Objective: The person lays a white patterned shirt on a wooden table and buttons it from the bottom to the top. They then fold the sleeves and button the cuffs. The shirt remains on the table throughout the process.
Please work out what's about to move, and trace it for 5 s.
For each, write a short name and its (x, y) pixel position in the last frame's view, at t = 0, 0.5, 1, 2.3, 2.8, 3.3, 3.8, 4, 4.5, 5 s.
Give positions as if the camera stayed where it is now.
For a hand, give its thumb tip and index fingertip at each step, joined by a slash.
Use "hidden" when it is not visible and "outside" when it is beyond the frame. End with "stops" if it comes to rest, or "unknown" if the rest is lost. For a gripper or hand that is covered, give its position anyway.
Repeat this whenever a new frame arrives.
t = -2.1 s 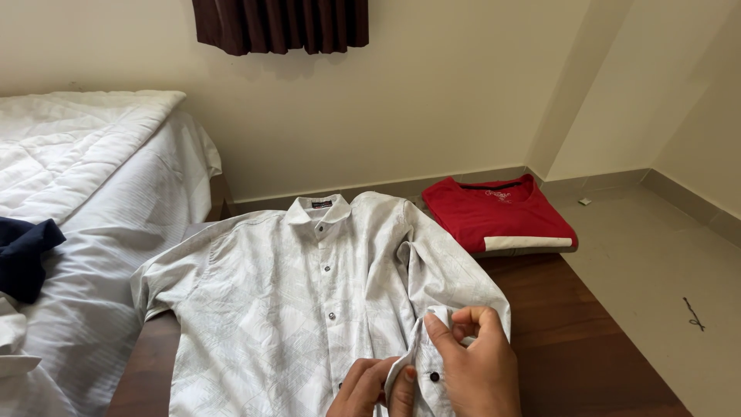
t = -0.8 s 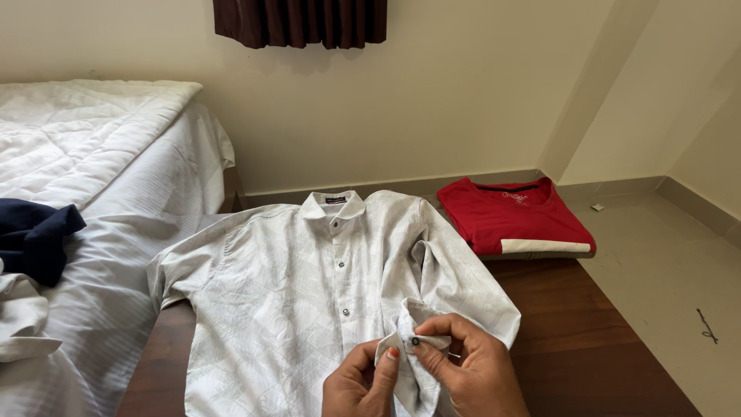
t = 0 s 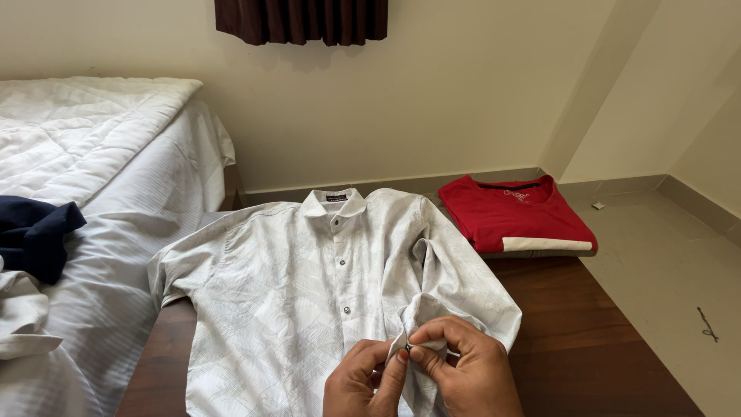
left hand: (403, 353)/(406, 339) (404, 359)/(406, 346) (399, 353)/(398, 344) (397, 357)/(398, 347) (394, 362)/(384, 356) (392, 358)/(391, 350) (395, 357)/(396, 344) stops

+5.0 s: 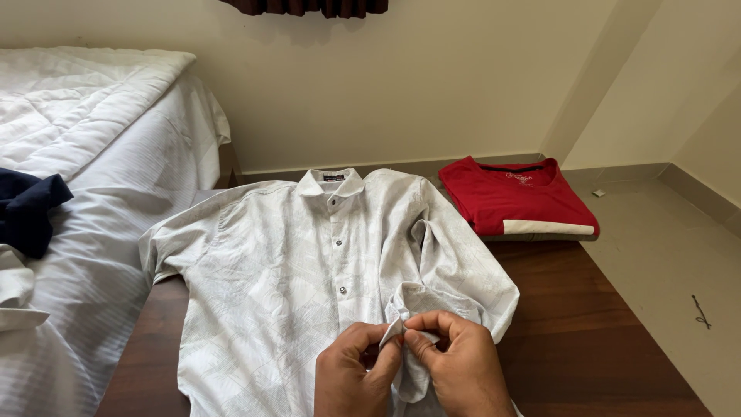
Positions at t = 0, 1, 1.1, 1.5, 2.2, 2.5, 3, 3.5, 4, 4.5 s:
left hand: (395, 341)/(397, 329) (397, 338)/(401, 328) (395, 336)/(405, 331) (390, 336)/(388, 326) (392, 334)/(392, 329) (396, 338)/(387, 336) (394, 332)/(390, 334) (384, 325)/(386, 329) (405, 342)/(403, 328) (348, 332)/(340, 311)
right hand: (406, 333)/(407, 329) (406, 326)/(411, 319) (407, 323)/(413, 315) (406, 335)/(399, 320) (407, 329)/(409, 317) (401, 326)/(404, 318) (408, 329)/(422, 323) (406, 333)/(423, 324) (410, 318)/(411, 305) (417, 316)/(431, 292)

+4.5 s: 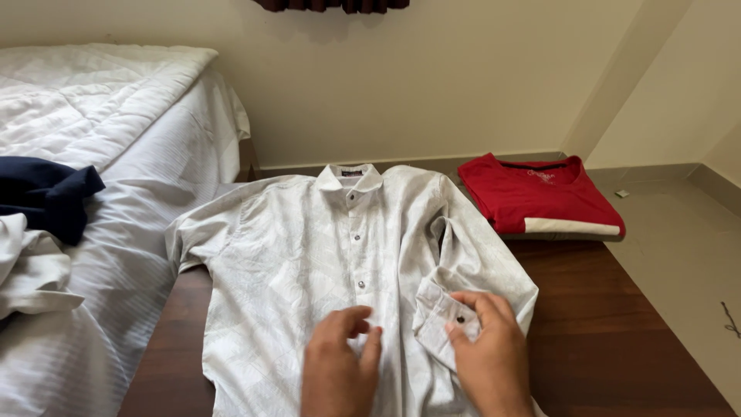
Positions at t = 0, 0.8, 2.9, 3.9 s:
left hand: (374, 331)/(367, 310) (184, 273)/(185, 270) unknown
right hand: (444, 317)/(458, 293) (359, 364)/(361, 356) (350, 330)/(328, 327) (423, 298)/(397, 289)

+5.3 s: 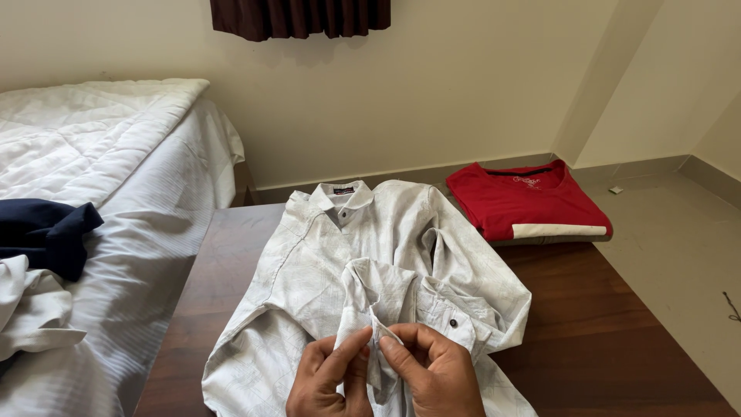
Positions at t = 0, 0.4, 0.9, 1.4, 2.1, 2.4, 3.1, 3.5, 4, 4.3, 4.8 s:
left hand: (364, 347)/(364, 326) (371, 345)/(367, 328) (369, 346)/(363, 327) (368, 340)/(355, 331) (357, 333)/(362, 336) (355, 334)/(358, 336) (366, 336)/(345, 334) (367, 342)/(351, 338) (375, 345)/(353, 336) (382, 348)/(356, 345) (382, 352)/(360, 352)
right hand: (386, 343)/(381, 336) (385, 344)/(379, 337) (384, 347)/(376, 340) (400, 366)/(375, 338) (377, 361)/(367, 337) (372, 360)/(365, 338) (382, 346)/(386, 335) (385, 342)/(388, 335) (384, 346)/(389, 338) (392, 350)/(400, 348) (394, 347)/(395, 352)

